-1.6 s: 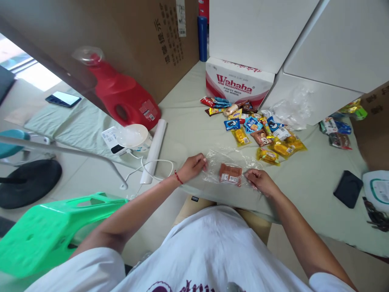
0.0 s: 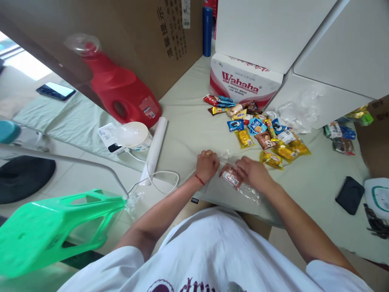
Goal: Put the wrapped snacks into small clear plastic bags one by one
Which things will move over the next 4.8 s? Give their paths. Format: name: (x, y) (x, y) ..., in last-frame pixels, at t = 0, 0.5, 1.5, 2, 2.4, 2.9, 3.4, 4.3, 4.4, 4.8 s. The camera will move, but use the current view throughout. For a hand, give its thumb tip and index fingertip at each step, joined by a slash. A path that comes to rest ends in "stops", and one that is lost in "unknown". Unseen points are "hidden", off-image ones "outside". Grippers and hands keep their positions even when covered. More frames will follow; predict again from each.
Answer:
brown snack packet: (231, 176) (226, 173) (253, 193) (301, 156) (329, 134) (330, 138) stops
clear plastic wrap: (234, 177) (236, 175) (254, 189) (300, 155) (328, 134) (330, 138) stops
clear plastic wrap: hidden hidden hidden hidden hidden hidden (290, 113) (248, 165) (249, 169) (244, 173)
left hand: (217, 161)/(216, 164) (224, 163)/(227, 169) (253, 206)/(268, 195) (215, 179)/(221, 178) (217, 180)/(223, 178) (216, 183)/(222, 182) (214, 184)/(219, 185) (247, 168)/(243, 171) (247, 171)/(243, 174) (237, 167)/(231, 167)
right hand: (236, 169)/(232, 168) (225, 186)/(219, 175) (259, 184)/(253, 181) unknown

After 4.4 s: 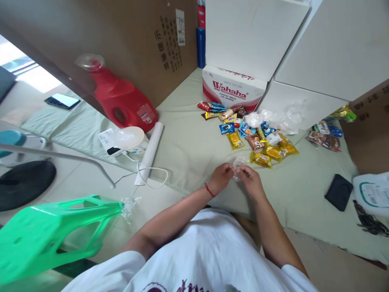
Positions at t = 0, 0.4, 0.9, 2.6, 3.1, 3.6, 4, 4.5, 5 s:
brown snack packet: (255, 142) (255, 142) (255, 142) (255, 142) (255, 142) (255, 142) (254, 141) (241, 158) (221, 174)
clear plastic wrap: (238, 167) (232, 170) (236, 167) (226, 183) (213, 174) (224, 184) (230, 179) (230, 179) (219, 179)
left hand: (236, 170)/(233, 173) (226, 165)/(222, 166) (237, 175)/(234, 177) (208, 160)/(207, 164) (202, 182)/(196, 164) (202, 152)/(200, 154) (215, 170)/(218, 170) (216, 173)/(221, 163) (201, 200)/(205, 187)
right hand: (238, 170)/(237, 170) (246, 171)/(246, 173) (239, 173)/(240, 171) (249, 198)/(248, 189) (227, 170)/(224, 172) (249, 172)/(249, 174) (250, 145)/(255, 140) (246, 155)/(239, 153) (235, 208)/(232, 198)

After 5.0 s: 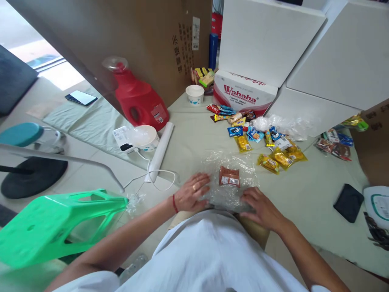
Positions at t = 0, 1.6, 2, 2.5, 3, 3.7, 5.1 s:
clear plastic wrap: (226, 180) (230, 170) (224, 167) (218, 171) (222, 176) (238, 175) hidden
left hand: (208, 200)/(213, 187) (223, 184)/(233, 180) (224, 182)/(232, 177) (226, 183)/(232, 178) (195, 150)/(201, 153) (232, 173)/(233, 182) (215, 176)/(218, 172)
right hand: (242, 211)/(239, 200) (232, 182)/(226, 183) (232, 161)/(233, 145) (232, 176)/(221, 172) (235, 187)/(223, 183) (236, 193)/(228, 186) unknown

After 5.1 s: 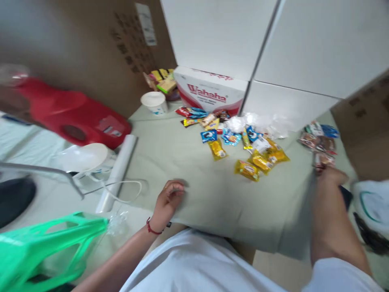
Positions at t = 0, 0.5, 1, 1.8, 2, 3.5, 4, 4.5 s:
white paper cup: (154, 103) (156, 105) (189, 141) (207, 177) (208, 177) hidden hidden hidden
bowl of assorted snacks: (162, 84) (162, 84) (162, 84) (162, 84) (162, 84) (162, 84) (163, 82) (149, 120)
left hand: (181, 197)/(184, 191) (157, 119)/(153, 111) (177, 156)/(181, 158) (191, 191)/(200, 186) (194, 190)/(202, 191) (173, 146)/(176, 148) (178, 103)/(180, 94) (167, 136)/(163, 133)

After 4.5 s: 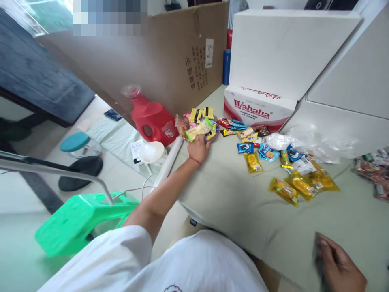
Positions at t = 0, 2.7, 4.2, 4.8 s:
left hand: (209, 142)/(205, 138) (222, 209)/(221, 211) (243, 194)/(238, 198) (232, 185)/(226, 192)

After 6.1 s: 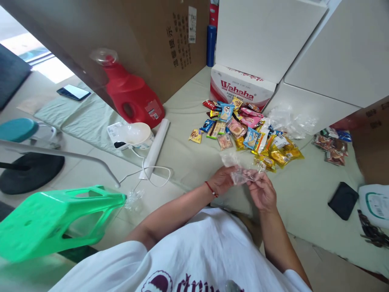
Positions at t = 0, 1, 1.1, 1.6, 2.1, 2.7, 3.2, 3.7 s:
clear plastic wrap: (242, 170) (241, 167) (241, 165) (237, 176) (240, 170) (224, 184) (228, 183) (232, 183)
left hand: (240, 167)/(240, 168) (233, 166)/(230, 168) (236, 167)/(229, 168) (223, 164)/(225, 161) (225, 163)/(221, 169) (205, 163)/(206, 178) (220, 178)/(214, 158) (204, 150)/(201, 148)
right hand: (257, 181)/(257, 181) (247, 169)/(249, 171) (248, 169)/(249, 170) (256, 175)/(254, 176) (260, 168)/(259, 171) (239, 175)/(236, 173) (240, 178)/(243, 169) (263, 170)/(263, 173)

